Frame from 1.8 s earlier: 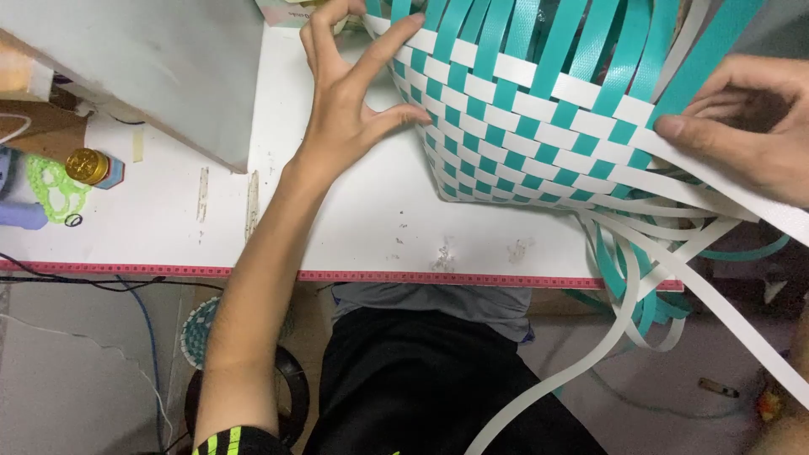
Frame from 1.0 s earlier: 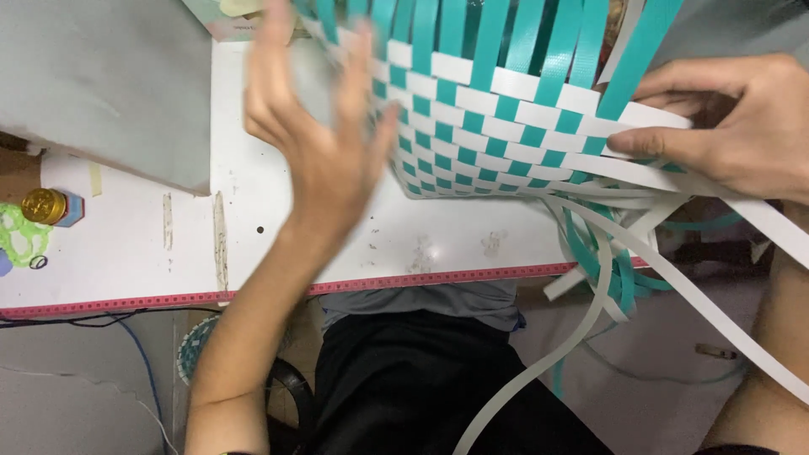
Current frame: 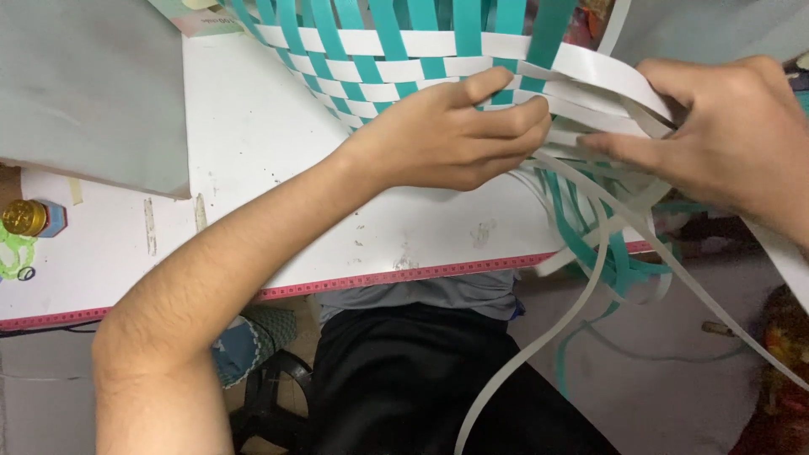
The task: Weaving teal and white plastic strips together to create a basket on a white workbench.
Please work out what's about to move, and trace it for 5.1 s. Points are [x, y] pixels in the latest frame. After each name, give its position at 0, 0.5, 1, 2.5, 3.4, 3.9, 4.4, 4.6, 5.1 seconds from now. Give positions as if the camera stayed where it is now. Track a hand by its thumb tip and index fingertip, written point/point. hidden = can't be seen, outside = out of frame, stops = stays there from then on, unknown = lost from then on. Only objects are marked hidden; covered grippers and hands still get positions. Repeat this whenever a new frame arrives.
teal and white woven basket: [430, 70] [416, 62] [415, 55] [432, 83] [443, 87] [434, 90] stops
left hand: [534, 148]/[545, 111] [528, 119]/[532, 104] [499, 123]/[529, 126] [406, 107]/[391, 44] [441, 115]/[425, 59] [416, 117]/[375, 60] [419, 30]/[449, 70] [407, 23]/[428, 81] [450, 61]/[521, 88]
right hand: [590, 145]/[628, 105] [591, 115]/[686, 90] [619, 98]/[671, 81] [560, 67]/[585, 60] [571, 91]/[595, 72] [560, 92]/[589, 82] [563, 100]/[593, 86] [568, 103]/[597, 91] [569, 101]/[595, 93]

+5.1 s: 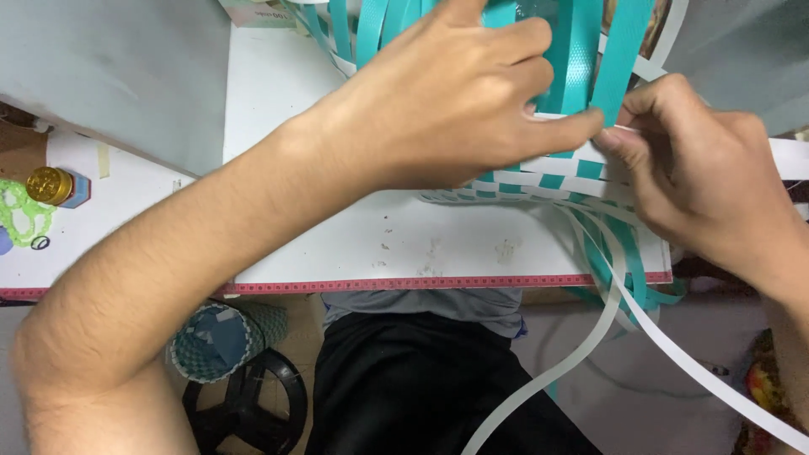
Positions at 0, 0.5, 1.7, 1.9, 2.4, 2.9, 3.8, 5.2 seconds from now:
teal and white woven basket: [493, 107] [488, 107] [479, 104] [481, 101] [482, 98] [481, 95] [479, 95] [454, 87]
left hand: [521, 81]/[590, 114] [533, 90]/[549, 98] [526, 195]/[559, 200] [528, 195]/[557, 200] [524, 176]/[547, 195] [558, 182]/[556, 159] [535, 188]/[557, 185] [562, 169]/[539, 153]
right hand: [612, 131]/[639, 127] [618, 129]/[640, 130] [617, 120]/[636, 116] [616, 117]/[635, 110] [619, 112]/[638, 110] [620, 105]/[641, 105] [609, 94]/[629, 105] [589, 186]/[570, 189]

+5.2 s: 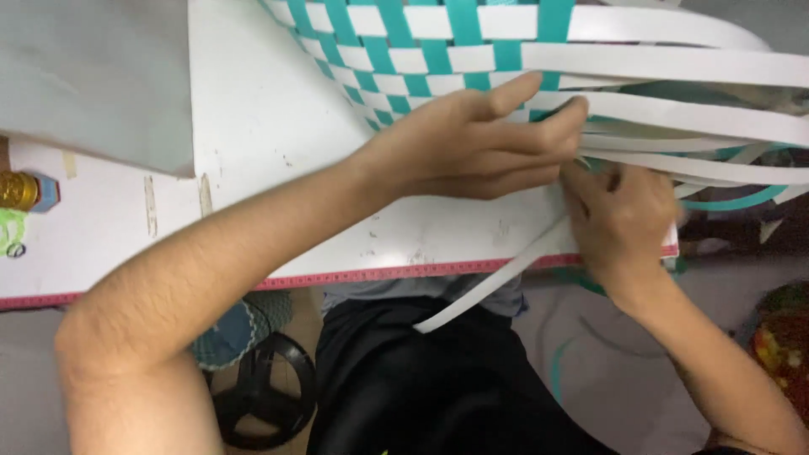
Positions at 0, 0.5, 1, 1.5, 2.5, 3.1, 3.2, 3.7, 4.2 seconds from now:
teal and white woven basket: [436, 61] [438, 61] [443, 66] [443, 62] [436, 60] [435, 61] [434, 61] [442, 66] [459, 70]
left hand: [555, 149]/[530, 132] [556, 164]/[558, 130] [490, 163]/[539, 141] [515, 147]/[547, 130] [518, 132]/[543, 127] [495, 161]/[508, 154] [496, 163]/[511, 155] [518, 181]/[554, 175] [529, 185]/[550, 186]
right hand: [587, 163]/[566, 167] [569, 155]/[567, 176] [550, 152]/[549, 139] [563, 150]/[561, 164] [581, 153]/[580, 164] [498, 310]/[495, 291] [517, 278]/[533, 244] [616, 245]/[598, 249] [622, 230]/[606, 229]

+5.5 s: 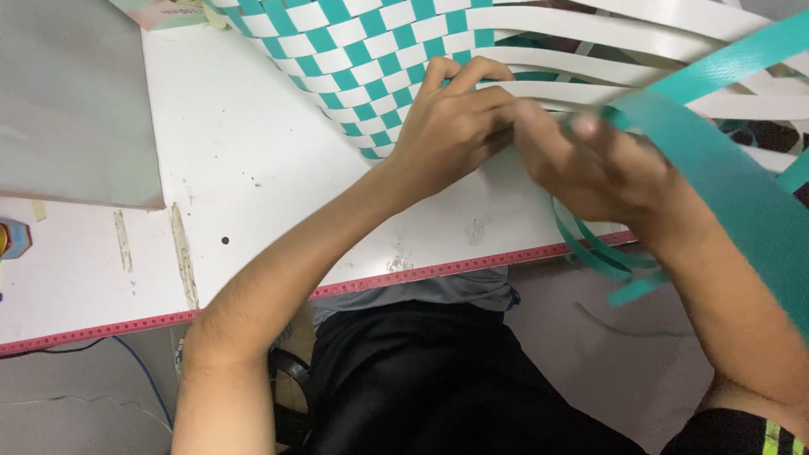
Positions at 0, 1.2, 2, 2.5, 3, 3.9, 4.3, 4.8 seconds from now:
teal and white woven basket: [392, 63] [403, 66] [400, 65] [400, 65] [400, 61] [404, 67] [406, 62] [409, 62]
left hand: [523, 113]/[515, 119] [517, 126]/[510, 132] [508, 91]/[527, 116] [514, 93]/[517, 120] [500, 112]/[503, 127] [522, 128]/[528, 131] [518, 137]/[532, 153] [548, 116]/[560, 110]
right hand: [527, 137]/[521, 104] [638, 140]/[644, 173] [519, 139]/[543, 142] [536, 123]/[535, 138] [523, 121]/[529, 137] [538, 139]/[531, 148] [533, 130]/[548, 174] [497, 166]/[514, 120]

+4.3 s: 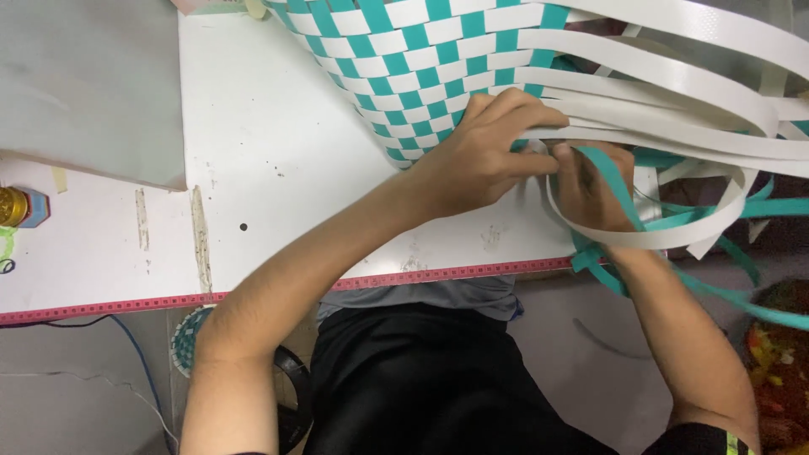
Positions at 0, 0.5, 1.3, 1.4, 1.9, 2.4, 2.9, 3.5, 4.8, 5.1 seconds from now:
left hand: [542, 151]/[556, 168] [575, 133]/[587, 128] [549, 118]/[537, 126] [552, 122]/[544, 114] [533, 89]/[536, 129] [552, 152]/[555, 161] [552, 107]/[566, 148] [579, 72]/[611, 28] [574, 82]/[562, 87] [612, 78]/[620, 70]
right hand: [554, 145]/[565, 190] [516, 178]/[537, 134] [545, 142]/[550, 145] [554, 140]/[557, 151] [556, 145]/[564, 170] [582, 153]/[560, 176] [558, 133]/[564, 157] [616, 138]/[591, 135] [565, 141]/[571, 174] [563, 143]/[565, 172]

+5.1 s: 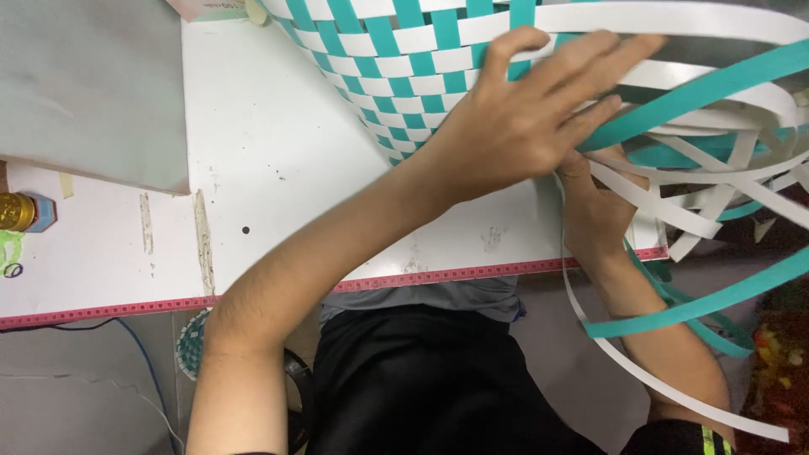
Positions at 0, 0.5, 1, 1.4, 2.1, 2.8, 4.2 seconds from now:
left hand: [610, 80]/[618, 71] [588, 58]/[557, 94] [601, 72]/[630, 89] [582, 71]/[562, 130] [585, 155]/[607, 128] [606, 106]/[578, 95] [550, 57]/[569, 77]
right hand: [563, 144]/[566, 173] [563, 148]/[569, 178] [565, 145]/[561, 162] [559, 148]/[573, 187] [572, 139]/[583, 137] [549, 138]/[576, 102] [583, 121]/[571, 129]

